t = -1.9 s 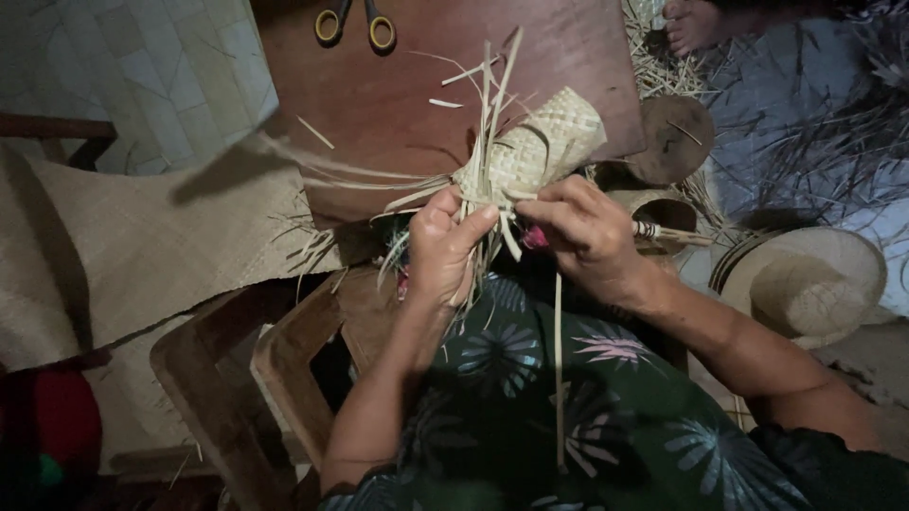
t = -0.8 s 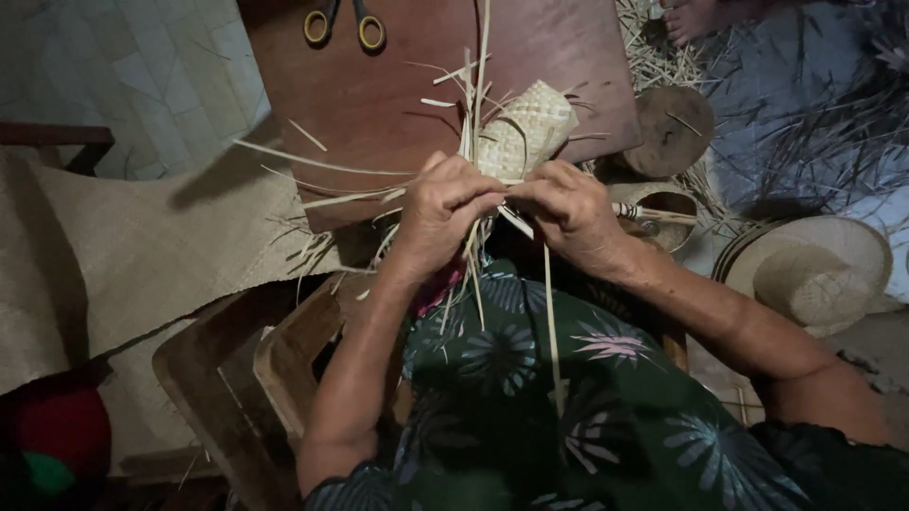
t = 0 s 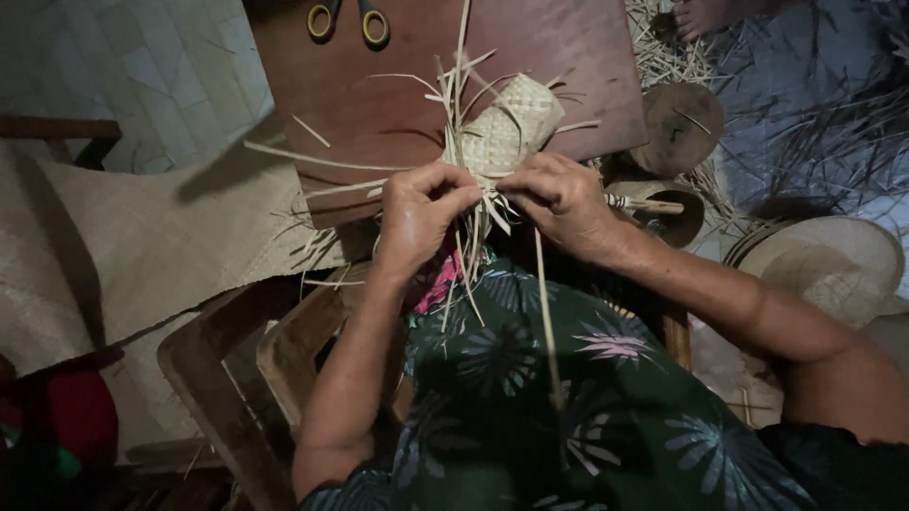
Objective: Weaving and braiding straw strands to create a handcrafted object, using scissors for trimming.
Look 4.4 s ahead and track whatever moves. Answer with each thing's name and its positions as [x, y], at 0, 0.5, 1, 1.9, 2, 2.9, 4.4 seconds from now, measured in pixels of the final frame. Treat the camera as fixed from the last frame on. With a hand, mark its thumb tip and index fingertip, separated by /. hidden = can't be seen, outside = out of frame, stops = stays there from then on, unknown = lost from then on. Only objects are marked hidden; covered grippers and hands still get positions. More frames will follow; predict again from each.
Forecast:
weaving tool with banded wooden handle: [621, 202] [620, 200] [623, 204] hidden hidden hidden [617, 175]
left hand: [484, 198]/[477, 188] [479, 192]/[475, 192] [474, 191]/[474, 194] [484, 186]/[479, 188] [473, 180]/[483, 177] [445, 183]/[448, 178] [473, 190]/[458, 194]
right hand: [508, 192]/[500, 186] [508, 192]/[497, 188] [512, 190]/[499, 188] [523, 146]/[537, 75] [520, 146]/[534, 77] [521, 148]/[531, 80] [506, 200]/[493, 192]

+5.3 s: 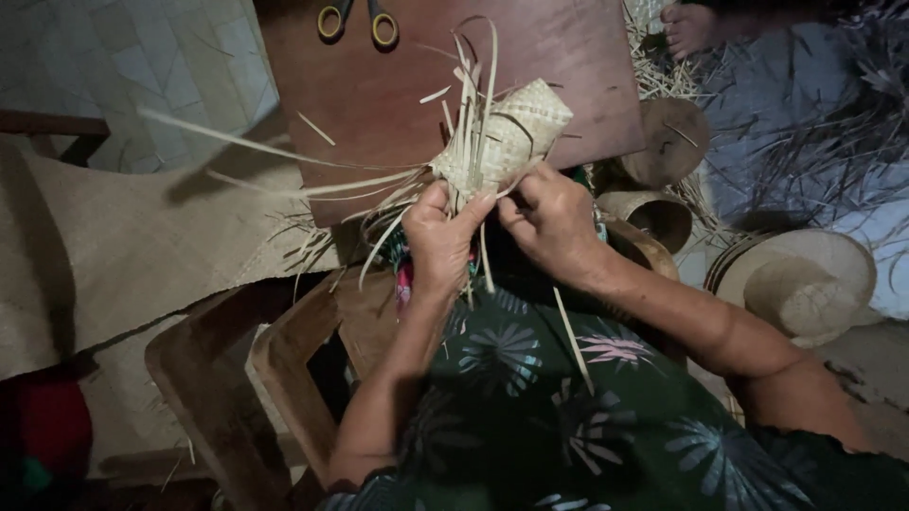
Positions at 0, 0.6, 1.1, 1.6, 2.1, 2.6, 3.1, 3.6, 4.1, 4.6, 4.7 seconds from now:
woven straw piece with loose strands: [504, 146] [498, 146] [505, 152] [499, 176] [510, 187] [490, 199] [509, 258] [495, 260] [486, 246] stops
left hand: [498, 193]/[477, 190] [468, 188]/[465, 195] [481, 199]/[475, 179] [485, 210]/[483, 189] [477, 233]/[484, 207] [492, 227]/[481, 209] [468, 260]/[455, 246] [469, 274]/[472, 238] [474, 274]/[459, 201] [448, 239]/[433, 213] [432, 236]/[410, 209]
right hand: [498, 195]/[509, 201] [514, 196]/[516, 195] [516, 211]/[507, 188] [508, 170]/[515, 165] [544, 176]/[548, 141] [512, 226]/[533, 223] [537, 217]/[536, 198] [504, 294]/[504, 220] [507, 278]/[506, 216] [510, 270]/[513, 249] [512, 268]/[525, 251]

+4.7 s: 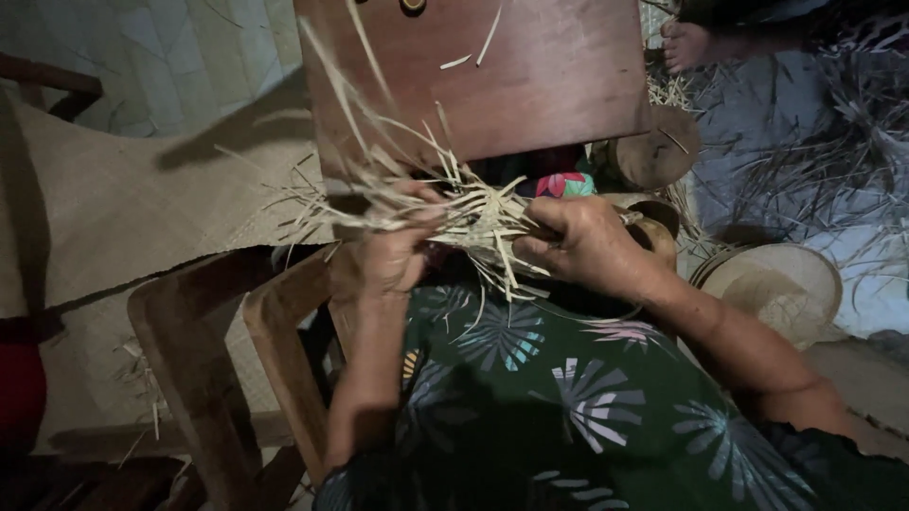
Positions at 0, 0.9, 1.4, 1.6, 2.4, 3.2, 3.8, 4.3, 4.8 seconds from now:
woven straw piece with loose strands: [494, 223] [519, 186] [508, 184] [505, 187] [503, 201] [510, 200] [512, 192] [505, 189] [496, 193]
black and yellow scissors: [411, 4] [411, 4] [411, 4] [411, 4] [411, 4] outside outside [529, 204] [506, 220]
weaving tool with banded wooden handle: [638, 196] [642, 196] [652, 182] hidden hidden hidden hidden hidden hidden
left hand: [444, 213]/[423, 184] [487, 203]/[476, 189] [489, 208]/[479, 193] [492, 207]/[482, 196] [439, 99]/[432, 92] [411, 17]/outside [323, 5]/outside [523, 258]/[510, 217] [498, 271]/[476, 236]
right hand: [521, 250]/[536, 234] [522, 236]/[516, 219] [529, 205]/[536, 194] [522, 214]/[533, 198] [524, 213]/[525, 209] [524, 211]/[523, 203] [529, 203]/[528, 193] [521, 205]/[522, 197] [520, 201]/[522, 198]

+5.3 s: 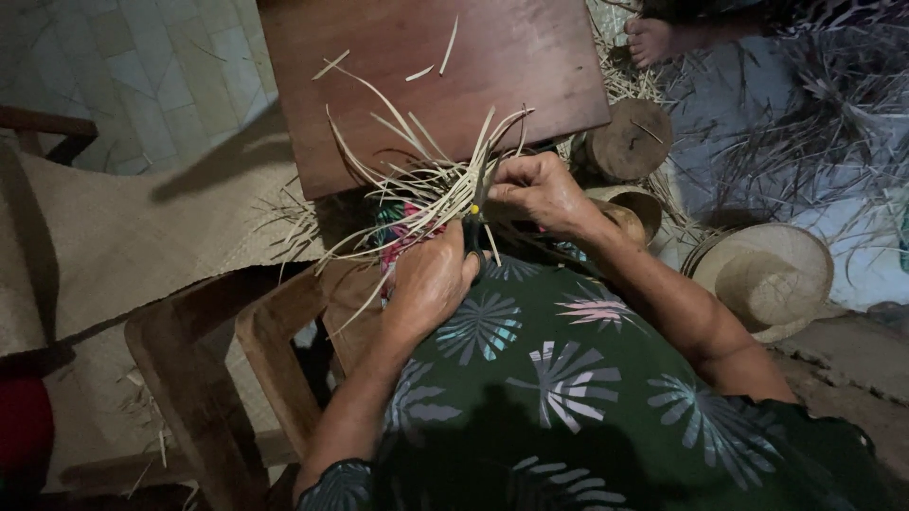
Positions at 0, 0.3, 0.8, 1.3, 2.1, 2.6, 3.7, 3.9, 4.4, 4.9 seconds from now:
woven straw piece with loose strands: [466, 192] [465, 187] [468, 186] [476, 196] [470, 185] [474, 166] [509, 155] [501, 149] [480, 156] [478, 157]
black and yellow scissors: [473, 214] [474, 211] [475, 210] [316, 40] [366, 19] [343, 7] stops
left hand: [473, 261]/[455, 235] [477, 260]/[456, 227] [476, 258]/[459, 230] [356, 109]/[329, 77] [369, 66]/[354, 58] [480, 214]/[451, 178] [470, 174]/[463, 163] [463, 177]/[456, 166] [426, 199]/[410, 180] [487, 196]/[461, 157]
right hand: [486, 198]/[493, 198] [483, 199]/[491, 197] [483, 199]/[483, 194] [489, 197]/[490, 195] [486, 187]/[488, 185] [498, 175]/[491, 172] [560, 231]/[535, 266] [521, 244]/[509, 254] [505, 172]/[512, 149] [501, 171]/[507, 152]

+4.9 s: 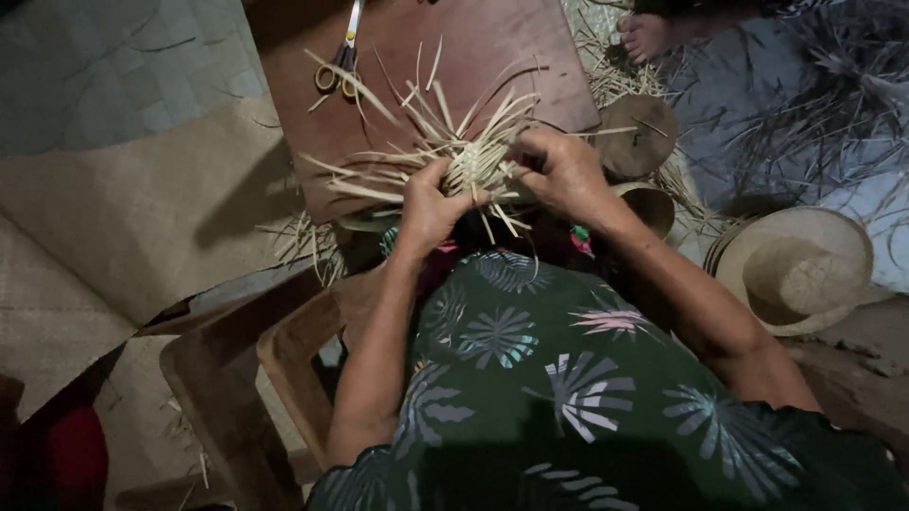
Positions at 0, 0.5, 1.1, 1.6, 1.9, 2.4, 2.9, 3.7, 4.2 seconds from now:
woven straw piece with loose strands: [483, 166] [501, 135] [503, 132] [505, 132] [499, 131] [504, 133] [515, 136] stops
weaving tool with banded wooden handle: hidden [645, 222] [630, 190] [632, 211] [632, 211] [640, 210] [629, 183] [628, 202] [648, 226]
left hand: [494, 202]/[467, 168] [457, 166]/[448, 187] [457, 173]/[445, 203] [452, 174]/[442, 204] [454, 170]/[448, 192] [466, 173]/[460, 179] [475, 180]/[470, 187] [474, 170]/[461, 192] [471, 182]/[476, 168]
right hand: [506, 177]/[510, 158] [532, 227]/[496, 203] [527, 196]/[491, 179] [524, 198]/[494, 181] [524, 198]/[491, 177] [528, 195]/[493, 171] [505, 205]/[485, 168] [501, 225]/[506, 197] [533, 233]/[497, 201]

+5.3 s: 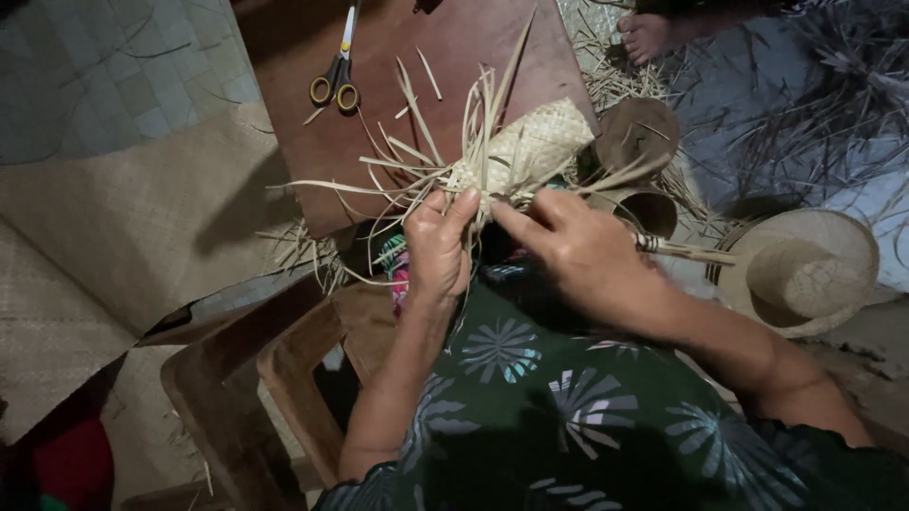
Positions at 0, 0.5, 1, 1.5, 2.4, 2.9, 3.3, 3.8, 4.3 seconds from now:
weaving tool with banded wooden handle: [649, 243] [646, 239] [650, 236] [658, 227] [634, 228] [624, 234] [623, 227] [620, 229] [608, 223]
left hand: [473, 188]/[467, 192] [481, 185]/[478, 193] [480, 184]/[468, 206] [485, 188]/[472, 201] [480, 180]/[477, 194] [482, 181]/[477, 195] [480, 190]/[461, 208] [471, 218]/[452, 216] [474, 206]/[458, 193]
right hand: [523, 252]/[497, 204] [526, 227]/[497, 182] [536, 218]/[509, 186] [545, 214]/[507, 194] [526, 216]/[502, 202] [529, 208]/[503, 192] [526, 213]/[508, 201] [523, 211]/[505, 195] [511, 209]/[495, 202]

